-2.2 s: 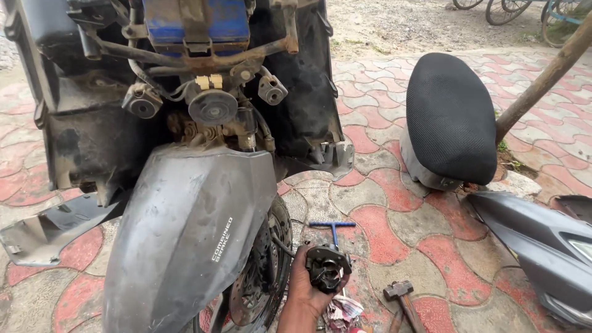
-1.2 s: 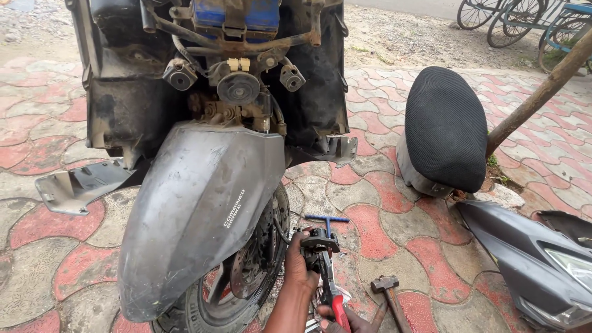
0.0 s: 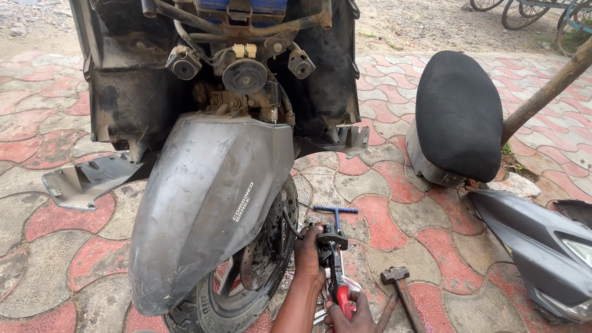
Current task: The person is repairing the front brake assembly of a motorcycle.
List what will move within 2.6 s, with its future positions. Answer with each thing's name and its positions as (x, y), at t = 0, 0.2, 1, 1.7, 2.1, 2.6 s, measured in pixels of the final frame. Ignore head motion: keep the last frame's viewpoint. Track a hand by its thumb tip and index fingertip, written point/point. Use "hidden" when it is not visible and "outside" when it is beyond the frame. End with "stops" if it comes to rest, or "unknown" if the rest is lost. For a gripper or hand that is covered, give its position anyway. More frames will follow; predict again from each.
pliers with red and black grips: (339, 287) (337, 287) (332, 292) (336, 291) (339, 299) (339, 298)
right hand: (331, 299)/(342, 301) (329, 312)/(327, 305) (324, 324)/(316, 311) (329, 325)/(317, 305) (330, 320)/(320, 304) (328, 317)/(332, 304)

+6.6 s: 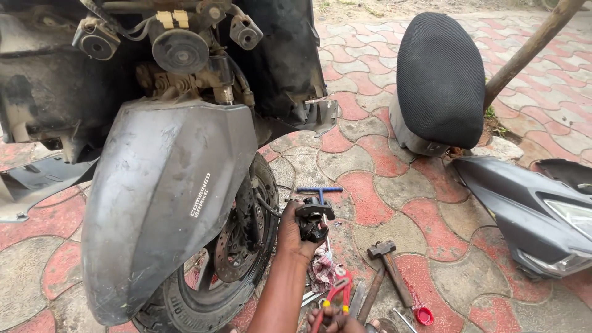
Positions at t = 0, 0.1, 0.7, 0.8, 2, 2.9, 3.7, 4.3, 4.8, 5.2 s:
black brake caliper: (314, 220) (314, 217) (316, 214) (318, 216) (317, 213) (326, 210) (319, 207) (318, 212) stops
red water pump pliers with yellow bands: (337, 298) (342, 279) (337, 257) (340, 255) (337, 254) (336, 252) (333, 250) (332, 255) (340, 254) (333, 259)
left hand: (300, 202)/(307, 204) (296, 201)/(302, 200) (299, 199)/(306, 199) (301, 199)/(307, 198) (298, 199)/(307, 202) (314, 197)/(314, 193) (303, 196)/(309, 190) (300, 197)/(305, 191) (303, 198)/(308, 196) (305, 200)/(309, 194)
right hand: (336, 320)/(326, 301) (336, 319)/(326, 295) (333, 293)/(329, 280) (335, 288)/(331, 276) (328, 283)/(332, 274) (321, 271)/(313, 289) (320, 273)/(310, 290) (321, 298)/(325, 296) (331, 283)/(329, 287) (322, 292)/(315, 292)

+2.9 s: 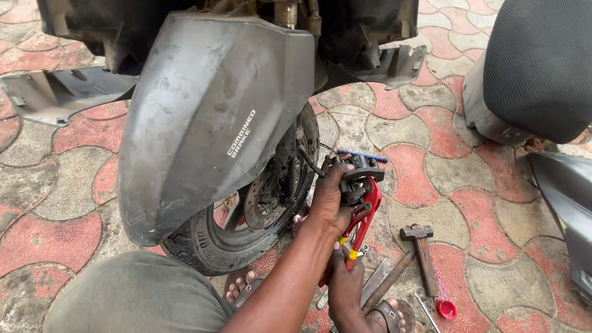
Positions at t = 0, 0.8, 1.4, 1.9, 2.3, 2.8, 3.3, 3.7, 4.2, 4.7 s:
black brake caliper: (359, 182) (352, 178) (349, 183) (351, 184) (347, 184) (349, 183) (351, 182) (339, 185) (326, 188) (329, 190)
red water pump pliers with yellow bands: (359, 228) (358, 226) (354, 230) (362, 231) (353, 235) (349, 235) (348, 232) (343, 257) (390, 253) (342, 250)
left hand: (349, 165)/(350, 161) (337, 161)/(344, 156) (333, 162)/(340, 157) (336, 163)/(342, 162) (337, 166)/(344, 161) (342, 168)/(344, 160) (336, 167)/(342, 161) (324, 154)/(340, 163) (302, 161)/(328, 166) (303, 162)/(332, 168)
right hand: (338, 243)/(325, 259) (337, 246)/(322, 260) (331, 269)/(336, 268) (345, 258)/(343, 261) (334, 263)/(327, 262) (323, 270)/(315, 265) (317, 267)/(308, 257) (327, 277)/(326, 265) (379, 295)/(365, 271) (336, 290)/(329, 273)

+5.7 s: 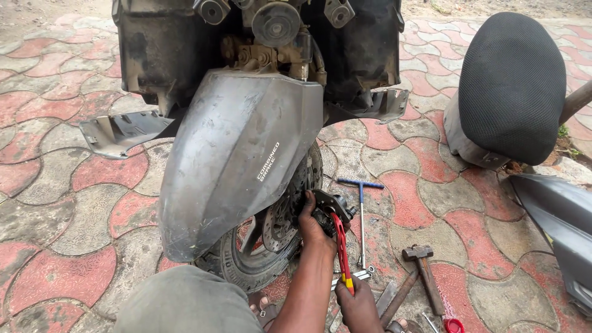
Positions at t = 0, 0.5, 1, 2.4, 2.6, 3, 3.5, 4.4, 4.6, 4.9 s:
black brake caliper: (330, 212) (345, 217) (343, 219) (347, 213) (349, 212) (353, 218) (354, 222) (330, 220) (324, 225) (320, 229)
red water pump pliers with yellow bands: (343, 257) (352, 267) (365, 264) (354, 257) (355, 255) (349, 261) (350, 265) (377, 304) (374, 302) (373, 300)
left hand: (308, 190)/(324, 197) (355, 205)/(339, 201) (355, 202)/(349, 199) (352, 195)/(337, 195) (357, 195)/(336, 198) (363, 200)/(341, 201) (366, 203)/(343, 202) (328, 192)/(339, 198) (321, 197)/(333, 203) (316, 200)/(328, 208)
right hand: (339, 283)/(340, 288) (346, 298)/(348, 301) (356, 299)/(357, 298) (343, 282)/(344, 289) (342, 280)/(342, 289) (335, 281)/(331, 292) (333, 280)/(328, 291) (348, 313)/(364, 317) (344, 314)/(368, 315) (339, 312)/(364, 303)

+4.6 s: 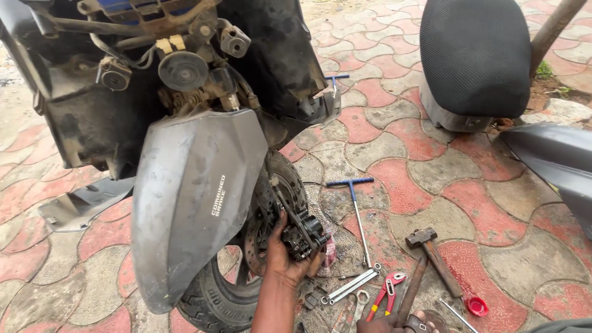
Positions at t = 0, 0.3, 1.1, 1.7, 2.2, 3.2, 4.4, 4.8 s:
black brake caliper: (304, 236) (301, 240) (306, 238) (309, 236) (310, 234) (298, 220) stops
brake pad: (314, 298) (314, 298) (314, 298) (328, 288) (340, 279) (309, 266) hidden hidden
pink and white rag: (328, 252) (328, 252) (328, 252) (328, 252) (328, 252) (315, 250) (329, 292) (325, 308)
left hand: (282, 212)/(299, 214) (280, 216)/(296, 220) (288, 216)/(298, 220) (288, 214)/(300, 217) (306, 226)/(297, 218) (297, 274)/(304, 280) (303, 264)/(323, 260) (302, 275)/(329, 269)
right hand: (359, 317)/(383, 311) (351, 316)/(374, 300) outside (316, 287)/(316, 284) (353, 285)/(350, 283) (329, 259)/(335, 244) (323, 271)/(323, 261) (317, 272)/(326, 274)

